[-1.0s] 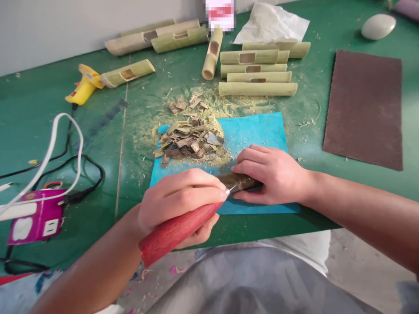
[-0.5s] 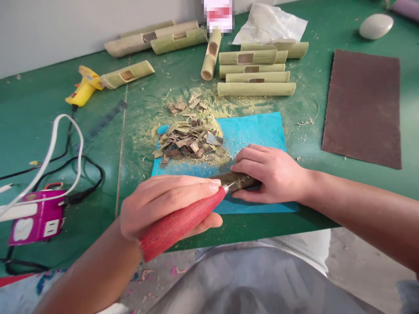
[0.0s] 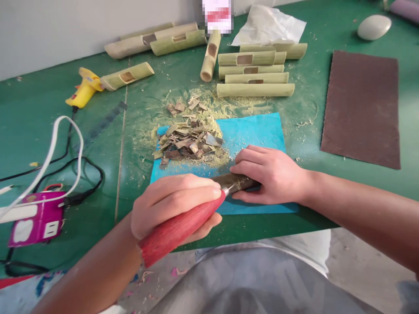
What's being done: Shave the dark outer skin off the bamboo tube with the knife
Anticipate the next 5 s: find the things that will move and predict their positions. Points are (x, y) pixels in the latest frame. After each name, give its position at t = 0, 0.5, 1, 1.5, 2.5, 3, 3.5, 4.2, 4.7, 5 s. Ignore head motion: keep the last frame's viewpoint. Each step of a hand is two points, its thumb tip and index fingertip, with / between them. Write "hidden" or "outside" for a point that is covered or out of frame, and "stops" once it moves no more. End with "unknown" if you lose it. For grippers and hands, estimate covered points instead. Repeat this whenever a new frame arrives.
red-handled carving knife: (185, 223) (181, 212) (189, 211) (190, 211) (182, 219) (177, 224) (157, 215) (173, 219) (175, 210) (173, 205)
left hand: (219, 212)/(218, 195) (222, 204)/(227, 195) (226, 205)/(233, 195) (226, 201)/(234, 194) (226, 215)/(227, 200) (221, 198)/(224, 206) (210, 195)/(213, 201) (222, 202)/(225, 202) (222, 198)/(223, 199) (222, 195)/(223, 197)

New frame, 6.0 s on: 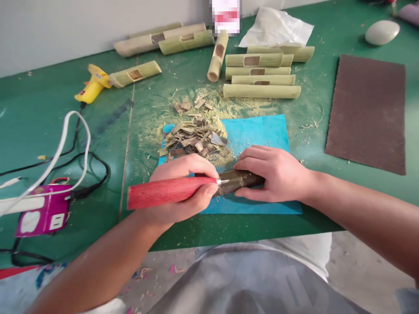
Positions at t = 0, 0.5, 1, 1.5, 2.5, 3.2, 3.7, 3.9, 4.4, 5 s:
red-handled carving knife: (177, 189) (160, 201) (160, 202) (163, 204) (162, 201) (161, 201) (162, 192) (161, 196) (158, 200) (164, 207)
left hand: (217, 181)/(216, 182) (209, 185)/(210, 190) (209, 185)/(210, 191) (213, 188)/(216, 193) (213, 186)/(216, 194) (212, 186)/(214, 194) (210, 183)/(213, 189) (210, 183)/(211, 190) (210, 185)/(211, 193) (215, 184)/(216, 193)

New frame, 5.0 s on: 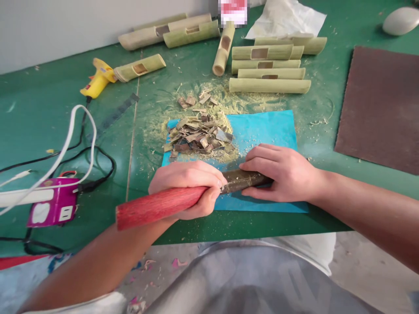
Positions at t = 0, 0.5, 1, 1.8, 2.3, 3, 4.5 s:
red-handled carving knife: (170, 201) (165, 194) (179, 194) (170, 195) (175, 202) (171, 204) (184, 202)
left hand: (221, 180)/(222, 189) (216, 179)/(217, 188) (225, 181)/(229, 190) (220, 181)/(222, 192) (225, 182)/(226, 194) (224, 188)/(225, 195) (232, 190)/(232, 195)

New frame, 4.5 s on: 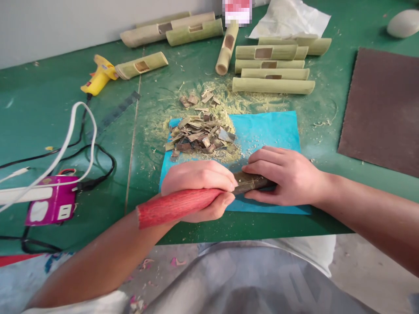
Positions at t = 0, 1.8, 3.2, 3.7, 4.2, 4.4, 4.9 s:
red-handled carving knife: (187, 202) (142, 185) (158, 216) (153, 191) (172, 170) (183, 152) (178, 151)
dark-skinned bamboo tube: (247, 181) (238, 184) (234, 186) (233, 186) (238, 183) (238, 184) (217, 190)
left hand: (236, 191)/(236, 196) (196, 172)/(194, 162) (206, 218)/(205, 194) (175, 204)/(192, 175) (204, 172)/(201, 149) (203, 156)/(201, 136) (182, 150)/(189, 173)
right hand: (245, 192)/(247, 177) (248, 199)/(236, 166) (249, 215)/(228, 190) (249, 218)/(229, 193) (258, 199)/(252, 182) (252, 183)/(250, 159) (191, 163)/(167, 135)

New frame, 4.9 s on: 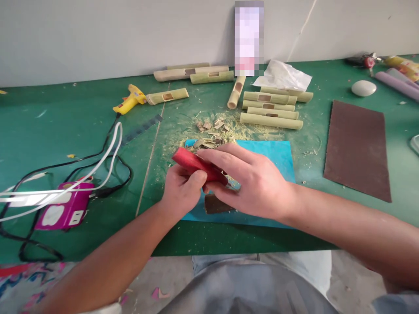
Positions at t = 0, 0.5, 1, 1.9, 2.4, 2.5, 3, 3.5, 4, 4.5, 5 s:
red-handled carving knife: (203, 168) (251, 147) (276, 180) (276, 185) (280, 187) (280, 187) (277, 181) (276, 184) (286, 192) (280, 188) (295, 187)
dark-skinned bamboo tube: (229, 201) (244, 197) (246, 196) (242, 192) stops
left hand: (208, 168)/(206, 186) (239, 199)/(229, 186) (234, 204)/(235, 190) (233, 203)/(235, 189) (232, 200)/(233, 190) (232, 201)/(233, 191) (231, 199)/(233, 191) stops
right hand: (213, 178)/(198, 157) (248, 166)/(238, 123) (262, 190)/(264, 182) (255, 193)/(249, 191) (247, 192)/(248, 194) (251, 190)/(250, 197) (249, 194)/(247, 193) (249, 196)/(246, 194) (258, 191)/(255, 196) (250, 199)/(249, 194) (268, 189)/(263, 192)

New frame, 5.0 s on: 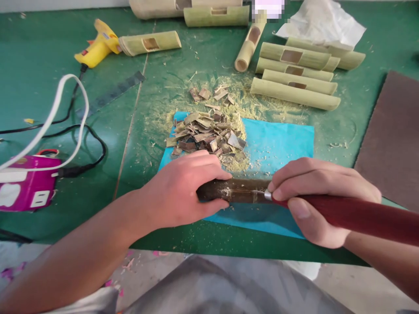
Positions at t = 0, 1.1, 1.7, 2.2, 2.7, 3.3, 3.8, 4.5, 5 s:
red-handled carving knife: (337, 212) (312, 208) (304, 209) (302, 208) (333, 212) (315, 207) (328, 209) (345, 205) (332, 217)
right hand: (284, 200)/(278, 207) (256, 213)/(257, 205) (253, 221)/(251, 211) (250, 217)/(249, 208) (281, 200)/(275, 210) (264, 203)/(259, 210) (271, 203)/(269, 207) (300, 191)/(293, 203) (272, 199)/(268, 209)

